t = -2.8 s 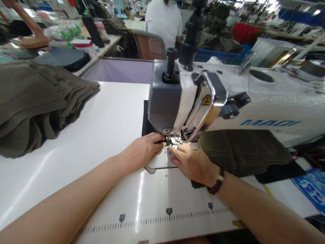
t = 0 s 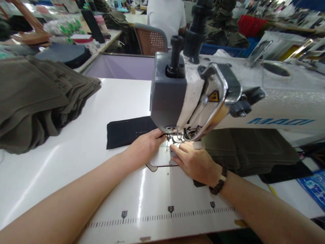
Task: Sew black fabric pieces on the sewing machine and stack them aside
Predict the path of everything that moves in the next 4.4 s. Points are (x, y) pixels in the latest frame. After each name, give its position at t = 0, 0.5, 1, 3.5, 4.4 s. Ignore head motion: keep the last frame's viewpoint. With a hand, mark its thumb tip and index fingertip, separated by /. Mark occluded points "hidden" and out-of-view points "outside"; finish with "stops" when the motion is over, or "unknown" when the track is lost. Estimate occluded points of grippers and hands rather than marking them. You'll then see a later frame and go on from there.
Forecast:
black rectangular fabric piece: (134, 131) (140, 131) (133, 89) stops
left hand: (163, 143)/(168, 140) (156, 144)/(160, 140) (155, 150)/(161, 146) (103, 198)/(111, 180) (102, 198)/(111, 182)
right hand: (173, 158)/(172, 150) (172, 158)/(169, 150) (216, 148)/(216, 150) (173, 199)/(171, 186) (176, 188)/(171, 176)

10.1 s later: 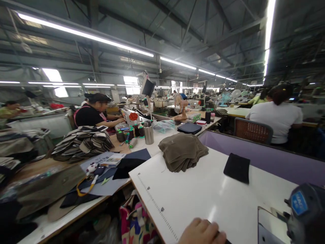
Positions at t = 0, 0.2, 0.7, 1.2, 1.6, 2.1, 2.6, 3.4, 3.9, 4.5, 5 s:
black rectangular fabric piece: hidden outside outside (274, 238) (277, 235) (277, 234) (278, 234) (265, 217) (262, 205) (258, 198) (261, 202)
left hand: outside/(219, 236) outside/(234, 243) outside/(280, 242) outside outside outside outside outside outside outside outside

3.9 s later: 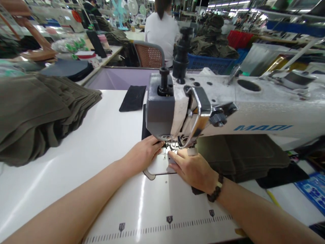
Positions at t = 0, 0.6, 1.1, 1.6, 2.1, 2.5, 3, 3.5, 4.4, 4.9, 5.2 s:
black rectangular fabric piece: (145, 127) (142, 123) (146, 124) (127, 159) (128, 162) (130, 164) (132, 150) (134, 139) (143, 137) (121, 132) (123, 159)
left hand: (162, 149)/(164, 148) (162, 148)/(165, 144) (162, 149)/(162, 149) (166, 160)/(162, 156) (167, 165)/(163, 163) (164, 177)/(164, 180) (161, 165)/(164, 162) (160, 152)/(166, 148) (152, 148)/(150, 142) (92, 140)/(87, 102) (132, 175)/(137, 158)
right hand: (171, 165)/(170, 155) (193, 136)/(193, 152) (195, 134)/(197, 149) (176, 155)/(171, 152) (173, 167)/(171, 164) (170, 182)/(172, 177) (171, 166)/(170, 161) (173, 164)/(170, 159) unknown

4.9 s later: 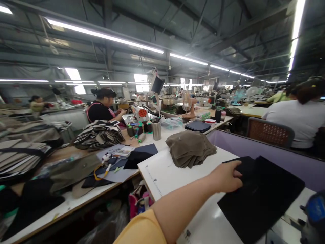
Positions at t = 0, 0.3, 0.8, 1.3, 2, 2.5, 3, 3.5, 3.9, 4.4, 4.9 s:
black rectangular fabric piece: (262, 197) (243, 217) (292, 238) (298, 233) (292, 226) (293, 231) (292, 226) (302, 235) (294, 226) (288, 213) (266, 210)
left hand: (239, 187)/(239, 163) (252, 242)/(257, 231) outside outside outside outside outside outside outside outside outside

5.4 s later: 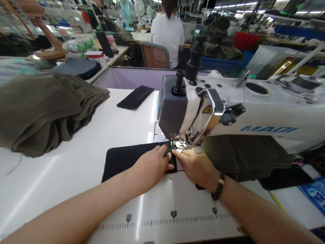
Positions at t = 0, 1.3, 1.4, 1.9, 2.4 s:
black rectangular fabric piece: (136, 159) (141, 136) (140, 135) (135, 133) (129, 110)
left hand: (173, 165)/(168, 159) (164, 152)/(168, 149) (164, 150)/(168, 147) (156, 149)/(160, 146) (158, 172)/(165, 164)
right hand: (180, 158)/(173, 152) (182, 161)/(173, 154) (182, 161)/(173, 154) (179, 165)/(171, 159) (214, 161)/(214, 165)

